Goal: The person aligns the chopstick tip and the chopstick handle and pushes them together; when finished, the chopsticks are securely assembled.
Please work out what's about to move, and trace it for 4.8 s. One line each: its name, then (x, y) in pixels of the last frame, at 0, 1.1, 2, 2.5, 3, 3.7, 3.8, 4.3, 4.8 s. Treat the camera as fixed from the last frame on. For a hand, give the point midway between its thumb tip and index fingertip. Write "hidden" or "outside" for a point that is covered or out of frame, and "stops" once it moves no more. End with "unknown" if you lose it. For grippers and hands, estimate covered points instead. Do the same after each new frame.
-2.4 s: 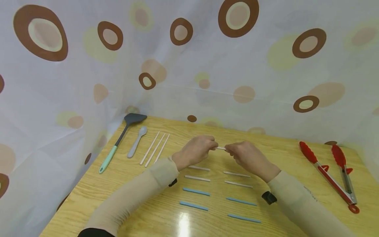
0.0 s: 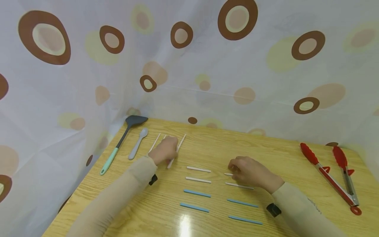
white chopstick: (177, 151) (168, 154) stops
white chopstick handle: (199, 169) (199, 169) (199, 169) (203, 172) (203, 169) (202, 158) (203, 158) (208, 154) (209, 154)
white chopstick tip: (230, 174) (230, 174) (228, 174) (228, 174) (229, 170) (229, 158) (228, 157) (226, 156) (222, 156)
left hand: (180, 152) (174, 154) (203, 168) (205, 170) (204, 167) (206, 158) (207, 158) (211, 154) (213, 155)
right hand: (233, 172) (233, 172) (234, 173) (234, 172) (234, 168) (233, 158) (233, 157) (230, 155) (228, 156)

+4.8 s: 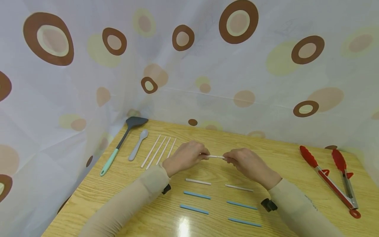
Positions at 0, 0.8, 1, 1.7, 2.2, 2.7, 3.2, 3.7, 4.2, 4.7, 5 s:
white chopstick handle: (209, 156) (213, 155) (213, 154) (212, 157) (201, 156) (180, 163) (175, 168) (173, 167) (172, 164) stops
white chopstick tip: (223, 157) (222, 156) (223, 154) (220, 156) (212, 143) (189, 142) (181, 148) (179, 147) stops
white chopstick tip: (239, 188) (239, 188) (239, 188) (239, 188) (239, 188) (239, 188) (239, 188) (239, 188) (231, 186) stops
left hand: (213, 157) (216, 155) (217, 153) (214, 158) (202, 158) (186, 157) (182, 158) (180, 158) (183, 158) (204, 176) (205, 181)
right hand: (228, 158) (228, 157) (228, 156) (228, 156) (227, 153) (231, 176) (233, 180) stops

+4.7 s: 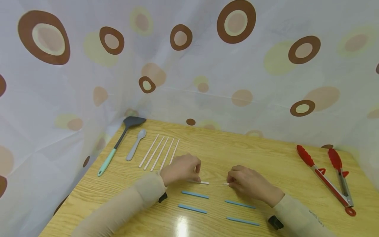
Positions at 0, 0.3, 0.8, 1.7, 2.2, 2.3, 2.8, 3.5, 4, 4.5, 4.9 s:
white chopstick handle: (201, 182) (202, 183) (202, 182) (208, 167) (210, 165) (210, 165) (212, 166) (214, 164) (215, 164) (216, 164) (211, 167)
white chopstick tip: (229, 184) (228, 184) (229, 184) (228, 166) (225, 167) (224, 167) (226, 168) (225, 165) stops
left hand: (202, 176) (203, 180) (203, 179) (212, 168) (214, 165) (215, 165) (216, 166) (216, 164) (217, 164) (217, 163) (213, 165)
right hand: (232, 182) (232, 181) (232, 181) (230, 166) (229, 167) (228, 167) (229, 167) (231, 167) (229, 166) (230, 166) (229, 163)

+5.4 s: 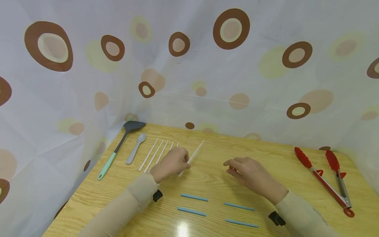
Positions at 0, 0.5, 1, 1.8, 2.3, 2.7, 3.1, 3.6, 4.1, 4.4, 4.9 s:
white chopstick handle: (185, 169) (177, 172) (178, 171) (178, 168) stops
white chopstick tip: (198, 149) (184, 153) (183, 152) stops
blue chopstick handle: (195, 197) (195, 197) (195, 197) (195, 197) (195, 197) (202, 199) (202, 200) (203, 197) (203, 185) (208, 171) (212, 168)
blue chopstick tip: (239, 207) (239, 207) (239, 207) (230, 203) (231, 203) (230, 204) (230, 204) (230, 198) (234, 184) (230, 174) (225, 170)
left hand: (194, 164) (185, 168) (184, 167) (184, 163) (204, 194) (203, 197) (203, 197) (204, 194) (207, 184) (211, 173) (215, 169)
right hand: (229, 167) (228, 186) (229, 196) (236, 202) (237, 201) (237, 202) (237, 202) (236, 194) (238, 183) (235, 175) (230, 171)

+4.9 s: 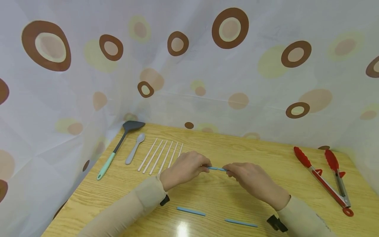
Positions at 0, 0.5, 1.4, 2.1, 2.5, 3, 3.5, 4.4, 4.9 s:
blue chopstick handle: (210, 168) (210, 166) (213, 166) (212, 162) (209, 163) (201, 159) (190, 173) (188, 170) (187, 172)
blue chopstick tip: (224, 170) (224, 168) (224, 168) (221, 164) (217, 162) (213, 149) (199, 153) (191, 152) (191, 150)
blue chopstick tip: (241, 223) (241, 223) (241, 223) (241, 223) (241, 223) (241, 223) (241, 223) (233, 221) (229, 220)
left hand: (214, 168) (215, 167) (216, 166) (214, 163) (211, 164) (205, 162) (195, 167) (190, 165) (192, 166)
right hand: (229, 171) (230, 171) (229, 170) (227, 166) (225, 164) (221, 168) (228, 199) (233, 216) (234, 215)

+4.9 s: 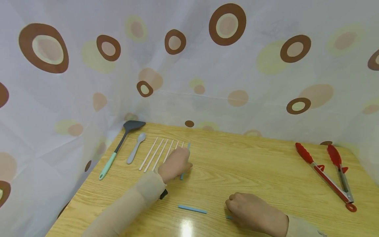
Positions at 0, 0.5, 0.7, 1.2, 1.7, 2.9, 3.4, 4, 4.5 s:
blue chopstick handle: (192, 209) (192, 209) (192, 209) (192, 209) (201, 212) (207, 167) (213, 160) stops
blue chopstick tip: (230, 217) (230, 215) (230, 214) (230, 216) (230, 216) (230, 169) (225, 161) stops
left hand: (193, 164) (202, 181) (204, 191) (200, 210) (201, 209) (212, 168) (216, 160) stops
right hand: (235, 212) (237, 212) (236, 212) (237, 212) (236, 212) (233, 170) (229, 162) stops

